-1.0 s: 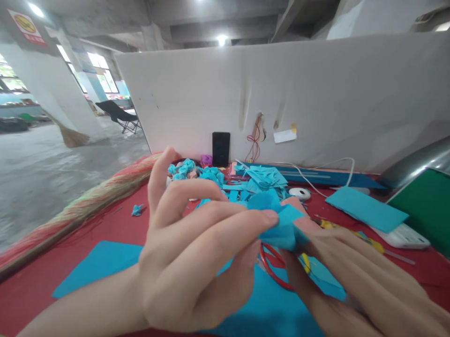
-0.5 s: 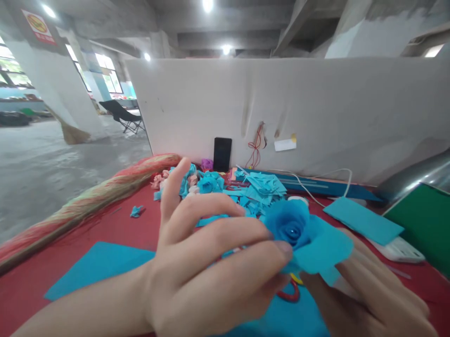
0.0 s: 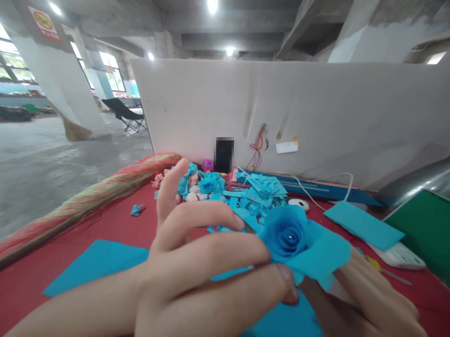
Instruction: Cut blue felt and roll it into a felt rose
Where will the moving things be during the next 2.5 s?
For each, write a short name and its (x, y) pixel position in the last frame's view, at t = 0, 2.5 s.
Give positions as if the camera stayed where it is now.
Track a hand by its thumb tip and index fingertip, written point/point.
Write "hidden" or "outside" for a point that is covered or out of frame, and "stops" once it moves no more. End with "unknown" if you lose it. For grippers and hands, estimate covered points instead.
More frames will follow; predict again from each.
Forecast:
blue felt rose: (297, 241) (260, 231)
left hand: (264, 268)/(285, 288) (252, 214)/(264, 218)
right hand: (298, 254)/(290, 246) (264, 258)/(266, 302)

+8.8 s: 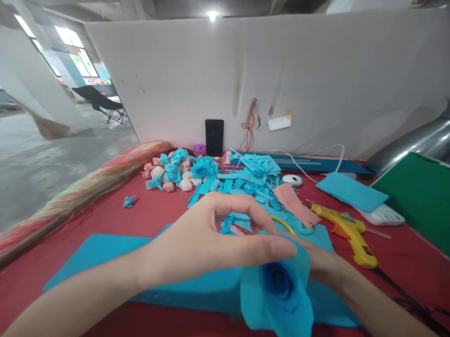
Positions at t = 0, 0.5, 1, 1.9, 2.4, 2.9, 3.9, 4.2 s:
blue felt rose: (277, 286) (270, 286) (287, 229) (290, 242) (289, 242) (284, 239) (258, 191) (256, 194)
left hand: (289, 253)/(278, 252) (284, 237)/(296, 255) (257, 223)/(285, 193) (281, 269)/(307, 218) (283, 266)/(304, 244) (281, 266)/(294, 235) (279, 214)/(272, 210) (282, 224)/(273, 223)

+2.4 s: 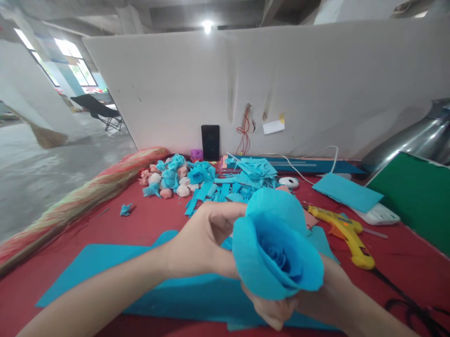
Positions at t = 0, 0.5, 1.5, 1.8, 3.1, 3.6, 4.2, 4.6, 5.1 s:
blue felt rose: (276, 247) (270, 245) (246, 198) (244, 201) (249, 215) (249, 213) (243, 217) (232, 221) (232, 219)
left hand: (268, 272)/(284, 250) (266, 272)/(279, 241) (264, 221)/(257, 217) (266, 231)/(257, 230) (273, 238)/(258, 235) (274, 239)/(260, 230) (276, 241)/(260, 234) (275, 231)/(249, 240) (270, 235)/(256, 223)
right hand: (268, 258)/(275, 304) (285, 248)/(261, 293) (250, 238)/(245, 233) (252, 245)/(245, 235) (292, 247)/(296, 257) (290, 245)/(293, 248) (282, 259)/(276, 237) unknown

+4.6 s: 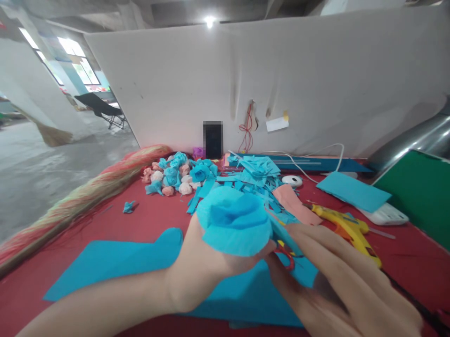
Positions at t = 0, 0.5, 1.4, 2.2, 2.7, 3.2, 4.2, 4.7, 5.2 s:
blue felt rose: (236, 220) (237, 218) (254, 246) (231, 200) (231, 198) (235, 198) (254, 274) (259, 267) (234, 213)
left hand: (283, 231)/(255, 241) (277, 235)/(262, 223) (270, 243)/(281, 242) (267, 223)/(266, 205) (263, 217)/(259, 215) (264, 225)/(260, 216) (280, 262)/(305, 259) (265, 261)/(289, 246) (276, 238)/(255, 216)

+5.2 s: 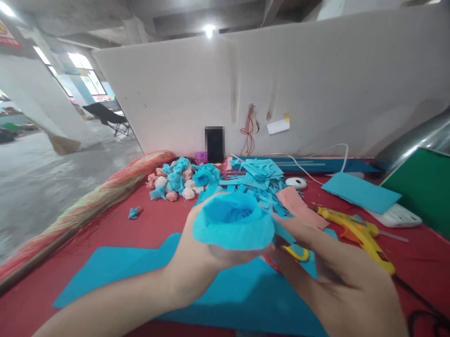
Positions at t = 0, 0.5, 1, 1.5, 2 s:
blue felt rose: (235, 220) (243, 213) (243, 212) (243, 215) (234, 196)
left hand: (276, 246)/(256, 222) (280, 238)/(270, 259) (280, 245)/(272, 273) (272, 245)/(281, 237) (262, 214)/(253, 230)

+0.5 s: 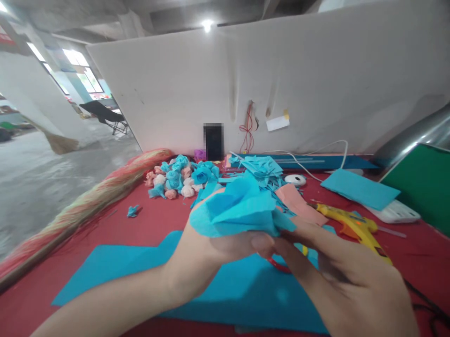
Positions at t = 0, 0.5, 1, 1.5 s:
blue felt rose: (240, 210) (241, 209) (240, 212) (231, 193)
left hand: (277, 236)/(268, 257) (277, 242)/(269, 271) (269, 242)/(278, 234) (260, 211)/(250, 227)

